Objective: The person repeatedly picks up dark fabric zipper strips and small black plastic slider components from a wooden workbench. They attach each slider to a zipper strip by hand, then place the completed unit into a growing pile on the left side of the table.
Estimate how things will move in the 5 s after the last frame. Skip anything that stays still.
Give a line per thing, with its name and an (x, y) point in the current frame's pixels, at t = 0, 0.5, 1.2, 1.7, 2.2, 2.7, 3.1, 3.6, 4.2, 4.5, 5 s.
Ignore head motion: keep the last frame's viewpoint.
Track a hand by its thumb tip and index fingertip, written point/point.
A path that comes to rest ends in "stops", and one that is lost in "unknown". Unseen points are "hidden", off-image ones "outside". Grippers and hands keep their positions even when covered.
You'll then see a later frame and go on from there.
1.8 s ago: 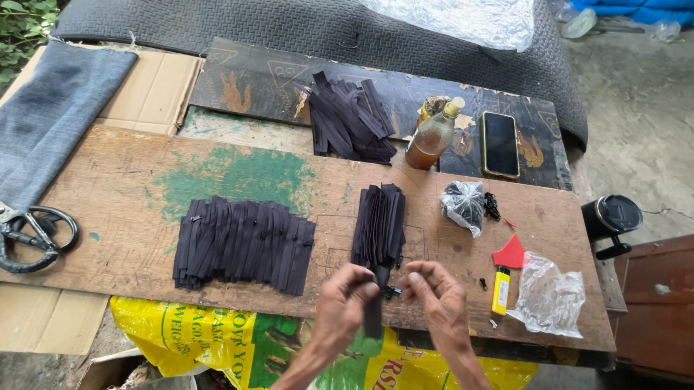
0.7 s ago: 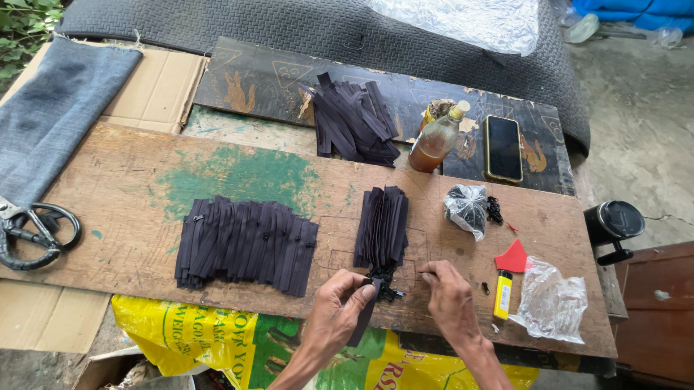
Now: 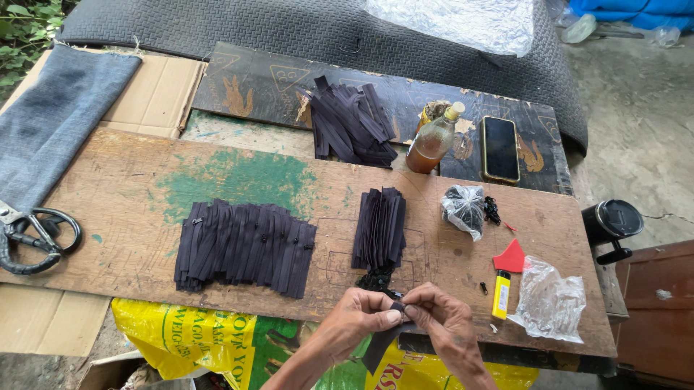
dark zipper strip: (382, 341) (383, 329) (381, 341) (381, 341) (382, 330) (392, 318) (396, 320) stops
small black zipper slider: (403, 307) (403, 305) (404, 303) (402, 303) (395, 296) (397, 300) (398, 309) (400, 306) (403, 302) stops
left hand: (398, 316)/(401, 317) (395, 305)/(396, 302) (397, 306)/(400, 313) (397, 306)/(401, 311) (390, 297)/(392, 305) (391, 300)/(391, 305) (394, 307)/(395, 312) (394, 309)/(393, 310) (397, 305)/(398, 308) (395, 303)/(400, 306) (397, 301)/(401, 303)
right hand: (407, 311)/(404, 304) (437, 291)/(427, 286) (415, 304)/(408, 297) (407, 305)/(404, 300) (416, 288)/(407, 276) (408, 307)/(407, 282) (406, 318)/(407, 284) (406, 321)/(401, 314) (410, 311)/(412, 296) stops

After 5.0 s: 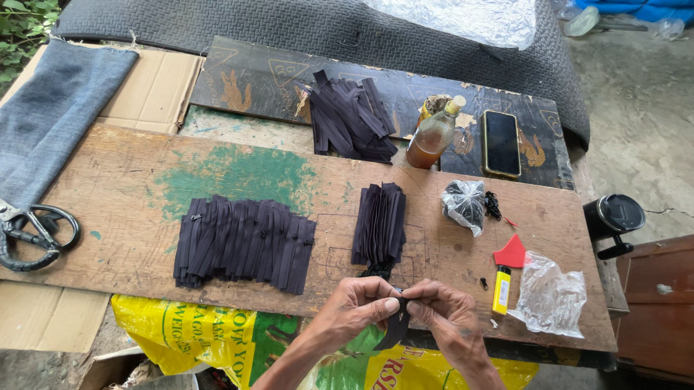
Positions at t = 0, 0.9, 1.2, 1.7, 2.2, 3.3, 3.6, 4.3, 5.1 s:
dark zipper strip: (396, 325) (401, 329) (401, 330) (396, 324) (388, 326) (329, 289) (323, 285) (308, 276) (308, 276)
dark zipper strip: hidden hidden hidden hidden hidden hidden hidden (408, 228) (419, 260)
small black zipper slider: (402, 301) (407, 301) (406, 301) (404, 298) (396, 301) hidden hidden (314, 257) (314, 257)
left hand: (396, 302)/(400, 303) (400, 301)/(404, 303) (399, 300)/(401, 303) (397, 293)/(397, 299) (393, 287)/(394, 295) (331, 253)/(328, 263) (347, 247)/(341, 231) (377, 245)/(367, 222) (389, 241)/(391, 244)
right hand: (411, 308)/(407, 296) (410, 305)/(416, 301) (411, 304)/(412, 301) (423, 300)/(423, 290) (401, 311)/(398, 298) (411, 240)/(407, 239) (404, 220)/(404, 226) (417, 222)/(415, 224) (434, 255)/(430, 256)

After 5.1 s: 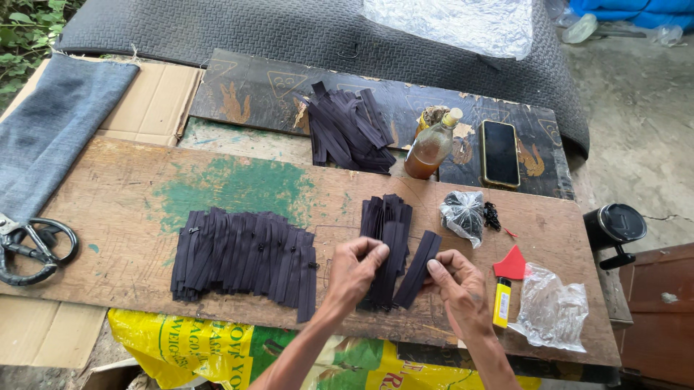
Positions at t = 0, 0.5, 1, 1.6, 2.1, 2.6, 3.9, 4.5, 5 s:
dark zipper strip: (418, 269) (394, 304) (390, 328) (395, 327) (386, 329) (365, 317) (356, 309) (359, 307) (362, 322)
left hand: (386, 249)/(389, 252) (398, 291)/(400, 288) (400, 309)/(399, 308) (395, 305)/(396, 301) (391, 301)/(390, 295) (369, 298)/(365, 300) (359, 312)/(351, 308) (364, 304)/(357, 298) (372, 303)/(368, 303)
right hand: (433, 264)/(428, 264) (415, 295)/(406, 291) (408, 306)/(403, 299) (405, 306)/(401, 302) (408, 294)/(402, 294) (421, 289)/(416, 283) (408, 273)/(394, 264) (411, 293)/(407, 288) (410, 291)/(399, 284)

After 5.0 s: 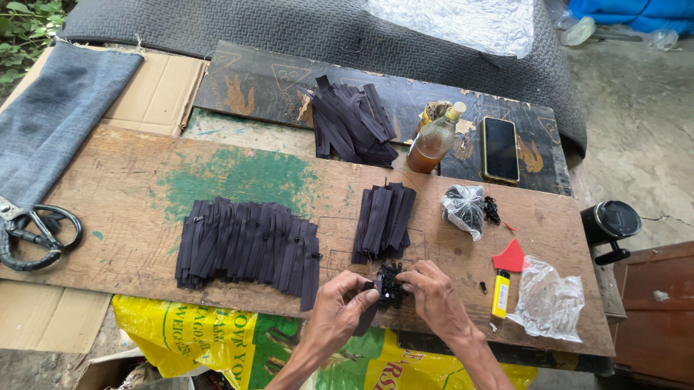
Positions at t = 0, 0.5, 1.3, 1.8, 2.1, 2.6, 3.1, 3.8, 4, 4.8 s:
dark zipper strip: (367, 312) (377, 324) (389, 343) (385, 342) (382, 345) (380, 341) (388, 314) (395, 321) stops
small black zipper slider: (398, 281) (406, 286) (405, 301) (403, 303) (401, 305) (399, 302) (396, 293) (400, 312) (400, 313) (403, 302)
left hand: (376, 293)/(372, 294) (382, 298)/(386, 298) (398, 305)/(404, 310) (397, 307)/(399, 312) (398, 308)/(399, 315) (396, 304)/(400, 308) (390, 293)/(389, 299) (395, 310)/(395, 314) (396, 311)/(395, 315) (398, 304)/(400, 307)
right hand: (413, 284)/(402, 277) (417, 292)/(410, 284) (416, 300)/(411, 292) (413, 302)/(410, 296) (408, 306)/(404, 302) (406, 303)/(403, 298) (403, 299)/(400, 279) (408, 320)/(408, 290) (407, 318)/(406, 289) (410, 312)/(408, 293)

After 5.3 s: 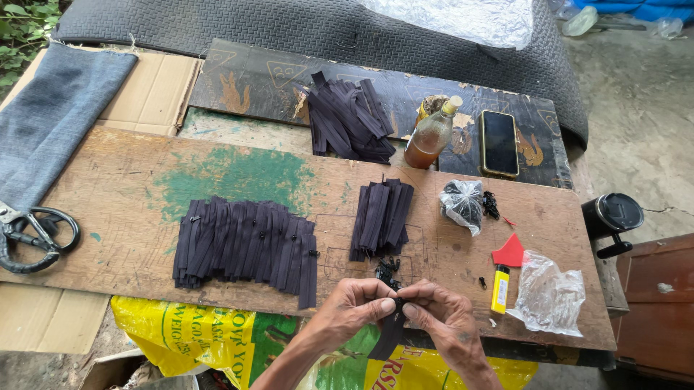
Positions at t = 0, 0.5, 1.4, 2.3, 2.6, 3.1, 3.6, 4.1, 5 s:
dark zipper strip: (390, 328) (391, 328) (397, 330) (395, 326) (394, 317) (389, 322) (390, 325) (380, 320) (391, 313)
left hand: (392, 303)/(397, 306) (393, 304)/(397, 306) (395, 304)/(399, 306) (395, 300)/(394, 305) (390, 294)/(394, 297) (390, 284)/(387, 295) (390, 282)/(385, 291) (387, 276)/(383, 287) (398, 300)/(403, 281)
right hand: (407, 310)/(401, 296) (408, 310)/(402, 297) (407, 307)/(412, 292) (402, 303)/(405, 305) (413, 304)/(417, 296) (401, 306)/(399, 294) (405, 303)/(402, 298) (393, 302)/(394, 296) (405, 290)/(409, 286)

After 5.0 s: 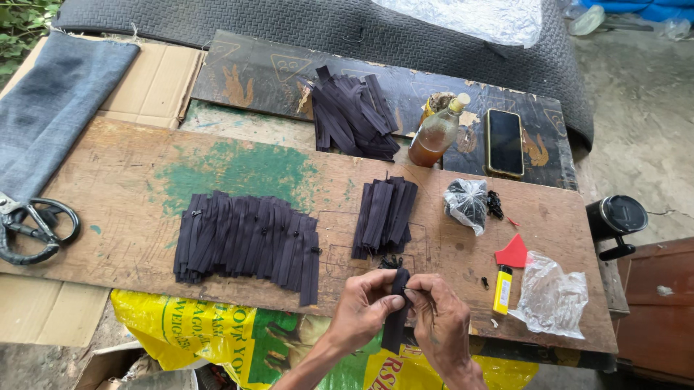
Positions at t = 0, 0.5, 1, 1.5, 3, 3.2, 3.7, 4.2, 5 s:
dark zipper strip: (396, 313) (402, 311) (392, 306) (389, 309) (362, 263) (369, 273) (406, 311) (398, 314) (397, 310)
small black zipper slider: (407, 291) (408, 284) (396, 296) (395, 301) hidden hidden hidden hidden hidden
left hand: (402, 300)/(408, 281) (396, 289)/(405, 283) (394, 266)/(393, 276) (393, 270)/(391, 266) (353, 231)/(353, 227) (362, 244)/(355, 230) (393, 337)/(394, 317) (399, 301)/(398, 286) (397, 288)/(396, 290)
right hand: (410, 290)/(414, 286) (412, 282)/(415, 278) (403, 298)/(402, 292) (405, 302)/(402, 298) (427, 297)/(418, 291) (415, 295)/(414, 273) (424, 278)/(426, 271) (409, 296)/(406, 288) (412, 288)/(407, 286)

